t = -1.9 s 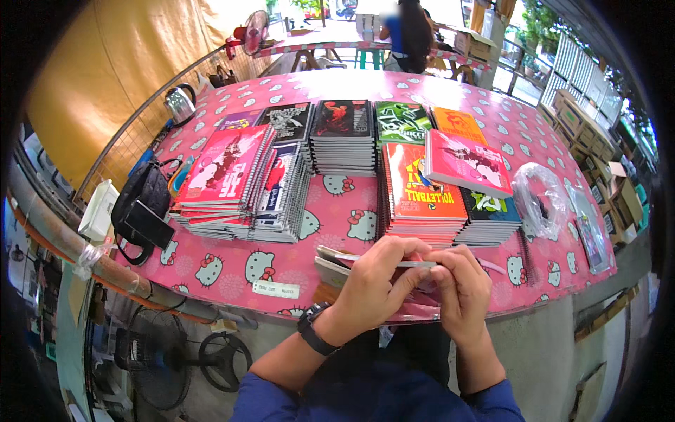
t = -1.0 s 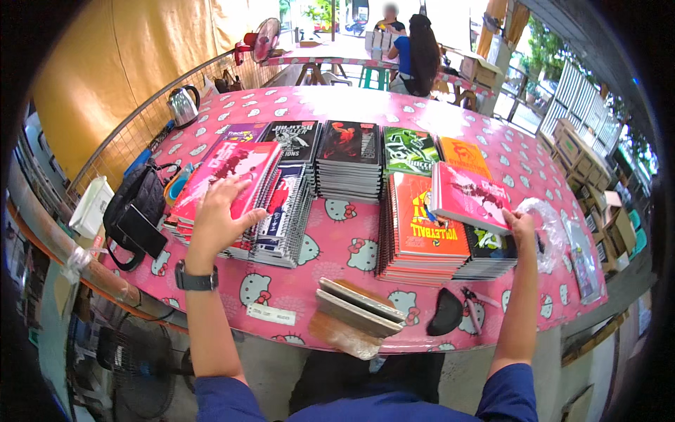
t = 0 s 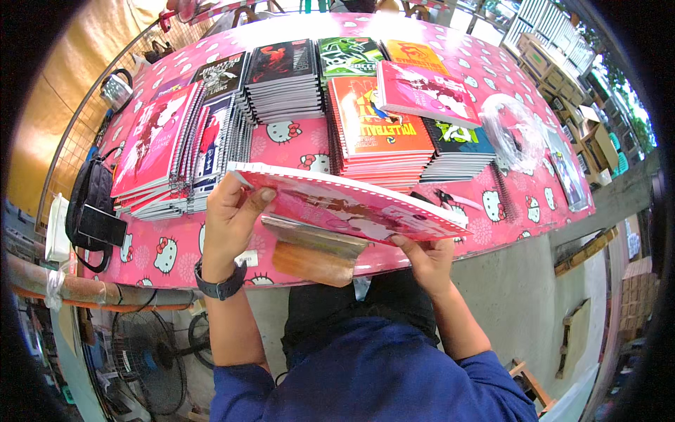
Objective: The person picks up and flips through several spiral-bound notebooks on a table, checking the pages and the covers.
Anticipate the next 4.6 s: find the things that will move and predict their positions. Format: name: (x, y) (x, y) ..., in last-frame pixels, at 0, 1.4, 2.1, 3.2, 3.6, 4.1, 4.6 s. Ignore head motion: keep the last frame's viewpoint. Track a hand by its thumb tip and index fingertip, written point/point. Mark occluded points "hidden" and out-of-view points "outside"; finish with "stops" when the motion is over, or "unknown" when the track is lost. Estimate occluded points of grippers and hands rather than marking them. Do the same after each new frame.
pink tennis notebook: (348, 209) (302, 218) (310, 216) (304, 219) (308, 217) (297, 220) (290, 217)
black rubber pad: (424, 214) (424, 214) (424, 214) (424, 214) (424, 214) (415, 225) (378, 231)
black spiral coil: hidden hidden (407, 229) (393, 239) (394, 244) (406, 252) (392, 250)
left hand: (269, 193)/(269, 177) (378, 247)/(358, 202) (380, 233)/(370, 210) (353, 239)/(352, 239) (367, 239)/(368, 227) (372, 239)/(362, 236) (368, 242)/(366, 225)
right hand: (396, 238)/(397, 223) (488, 194)/(483, 167) (394, 237)/(394, 222) (394, 246)/(386, 232) (393, 241)/(378, 217) (418, 248)/(408, 209) (403, 238)/(362, 219)

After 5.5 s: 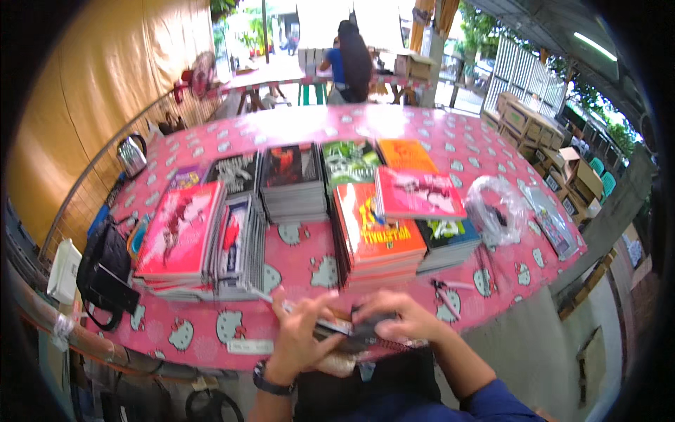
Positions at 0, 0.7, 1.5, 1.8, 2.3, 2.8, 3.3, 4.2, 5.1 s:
pink tennis notebook: (316, 322) (326, 320) (326, 315) (325, 312) (326, 312) (333, 311) (347, 316) (357, 313) (186, 175)
black rubber pad: (371, 327) (345, 307) (327, 310) (318, 291) (314, 283) (297, 287) (409, 312) hidden (407, 307)
black spiral coil: (388, 342) (381, 335) (368, 338) (359, 327) (343, 325) (335, 318) (349, 314) hidden (199, 126)
left hand: (344, 334)/(334, 296) (340, 330)/(313, 276) (305, 309)/(257, 275) (292, 304)/(254, 275) (288, 303)/(257, 275) (294, 304)/(263, 275) (295, 292)/(294, 276) (350, 298)/(346, 280) (162, 94)/(167, 107)
right hand: (375, 337)/(362, 317) (359, 317)/(352, 301) (344, 316)/(328, 301) (336, 292)/(322, 293) (316, 280)/(309, 283) (309, 275)/(299, 280) (411, 325)/(416, 300) (360, 303)/(368, 287) (469, 211)/(469, 208)

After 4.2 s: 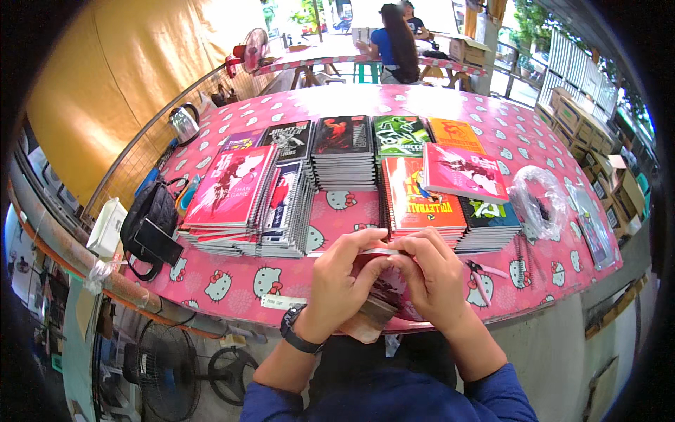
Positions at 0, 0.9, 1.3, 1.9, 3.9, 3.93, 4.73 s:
pink tennis notebook: (388, 276) (236, 137) (227, 187) (230, 188) (228, 182) stops
pink tennis notebook: (465, 172) (465, 172) (466, 172) (464, 176) (334, 282) (334, 281) (354, 274)
black spiral coil: hidden (249, 89) (252, 129) (259, 184) stops
black spiral coil: hidden hidden hidden hidden (519, 248) (519, 248) (433, 287)
left hand: (383, 256)/(380, 237) (211, 63)/(218, 75) (262, 144)/(260, 139) (209, 175)/(189, 181) (284, 245)/(290, 232) (282, 245)/(290, 232) (408, 288)/(402, 268)
right hand: (390, 260)/(400, 245) (511, 194)/(511, 191) (501, 203)/(500, 198) (489, 185)/(499, 188) (523, 242)/(527, 238) (525, 240)/(529, 236) (432, 290)/(427, 277)

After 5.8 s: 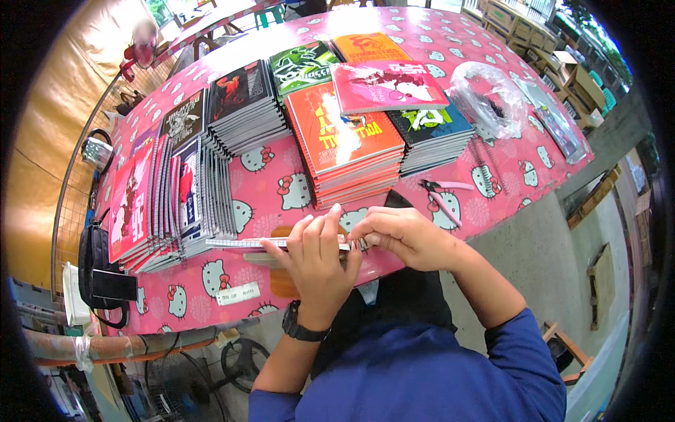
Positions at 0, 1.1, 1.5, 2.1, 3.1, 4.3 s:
black rubber pad: (397, 202) (391, 226) (390, 222) (394, 219) (360, 221) (328, 243)
black spiral coil: (369, 243) (396, 248) (398, 255) (412, 245) (406, 255) (392, 259)
wooden slotted stand: (301, 262) (301, 262) (301, 262) (301, 262) (301, 262) (309, 276)
left hand: (354, 240)/(337, 210) (346, 253)/(345, 243) (346, 253)/(342, 240) (340, 243)/(336, 233) (344, 253)/(329, 243) (302, 260)/(283, 251)
right hand: (369, 245)/(356, 235) (386, 222)/(384, 208) (385, 250)/(383, 210) (386, 243)/(387, 208) (393, 223)/(342, 224) (321, 258)/(318, 232)

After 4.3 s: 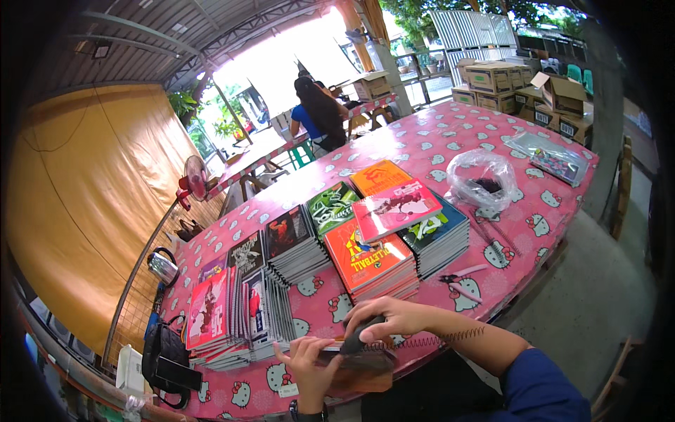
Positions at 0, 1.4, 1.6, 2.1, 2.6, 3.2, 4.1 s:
pink tennis notebook: (332, 351) (334, 344) (340, 341) (349, 335) (354, 335) (352, 342) (352, 353)
black rubber pad: (361, 334) (337, 324) (331, 326) (324, 321) (307, 323) (370, 300) (423, 313)
black spiral coil: (417, 342) (401, 332) (398, 331) (394, 322) (380, 322) (368, 335) hidden
wooden slotted stand: (356, 369) (356, 365) (358, 365) (360, 362) (367, 361) (363, 363) (360, 366)
left hand: (347, 354)/(331, 347) (311, 341)/(264, 331) (306, 341)/(280, 325) (305, 334)/(285, 320) (304, 334)/(290, 321) (298, 336)/(295, 324) (369, 352)/(368, 346)
right hand: (356, 345)/(356, 331) (337, 324)/(337, 325) (336, 318)/(328, 324) (324, 311)/(324, 316) (308, 309)/(312, 315) (377, 299)/(363, 296) (380, 356)/(382, 337)

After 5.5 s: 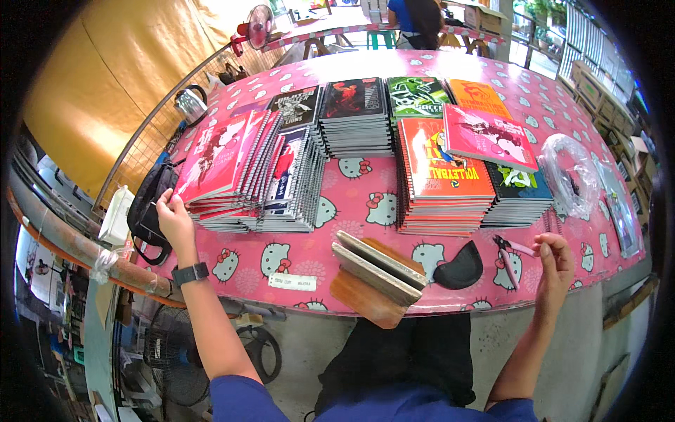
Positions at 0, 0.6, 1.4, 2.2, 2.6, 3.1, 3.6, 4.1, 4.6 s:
pink tennis notebook: (214, 158) (229, 152) stops
pink tennis notebook: (489, 136) (490, 136) (418, 225) (404, 255) (352, 247) (343, 251) (354, 245) (376, 252) (376, 252)
black spiral coil: hidden hidden hidden hidden (566, 239) (543, 232) (563, 257) (458, 284) (463, 279)
left hand: (169, 193)/(164, 188) (177, 192)/(171, 186) (333, 210)/(331, 178) (312, 211)/(316, 184) (295, 224)/(300, 201) (299, 212)/(304, 199) (285, 218)/(278, 195) (437, 275)/(429, 259) (422, 275)/(427, 267)
right hand: (545, 244)/(542, 237) (523, 149)/(531, 156) (454, 290)/(471, 268) (432, 307)/(438, 287) (391, 291)/(431, 244) (539, 212)/(544, 211) (564, 231)/(559, 220) (463, 290)/(453, 271) (458, 285)/(457, 270)

